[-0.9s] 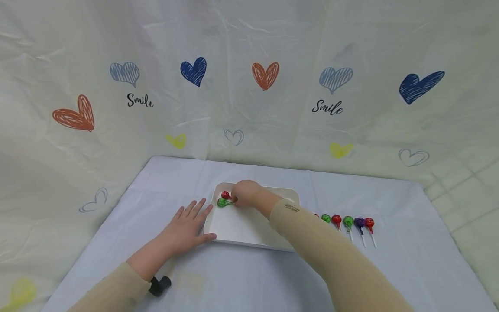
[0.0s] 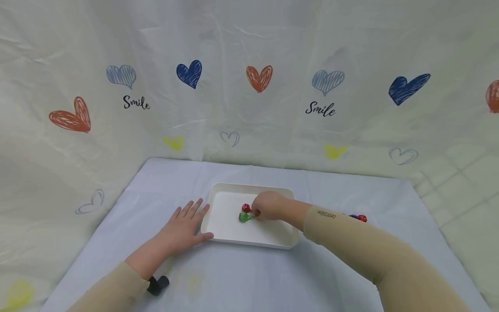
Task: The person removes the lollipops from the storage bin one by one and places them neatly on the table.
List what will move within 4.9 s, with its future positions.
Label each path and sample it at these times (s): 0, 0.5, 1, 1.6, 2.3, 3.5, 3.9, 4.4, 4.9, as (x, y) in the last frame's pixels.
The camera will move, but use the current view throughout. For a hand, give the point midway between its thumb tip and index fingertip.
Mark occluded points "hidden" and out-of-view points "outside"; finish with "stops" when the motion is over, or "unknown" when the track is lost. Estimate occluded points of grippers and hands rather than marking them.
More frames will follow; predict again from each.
red lollipop: (246, 208) (247, 208) (247, 208) (247, 208) (252, 209) (284, 194) (305, 195) (337, 204) (369, 214)
right hand: (265, 218) (266, 211) (261, 208) (253, 209) (257, 211) (290, 195) (310, 198) (342, 206) (375, 217)

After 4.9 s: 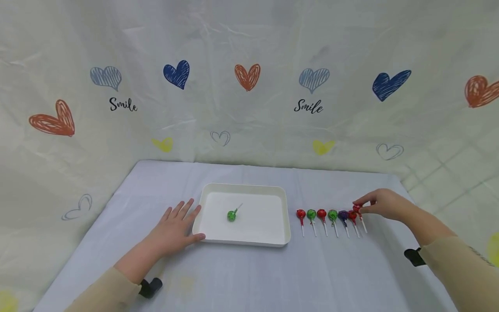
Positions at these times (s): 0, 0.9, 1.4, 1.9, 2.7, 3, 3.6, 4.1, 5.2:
right hand: (363, 211) (367, 216) (366, 214) (359, 205) (300, 198) (267, 198) (235, 208) (234, 217) (239, 220)

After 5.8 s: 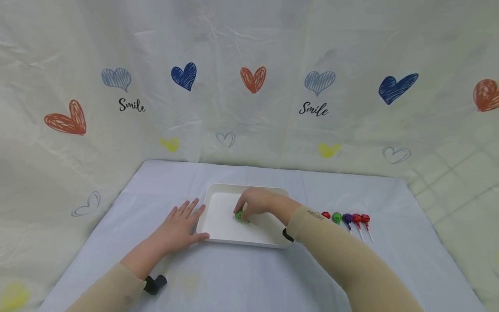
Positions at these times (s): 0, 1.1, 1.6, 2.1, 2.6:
green lollipop: (239, 216) (274, 200) (307, 201) (344, 207) (374, 214)
right hand: (245, 218) (279, 201) (312, 202) (348, 209) (378, 216)

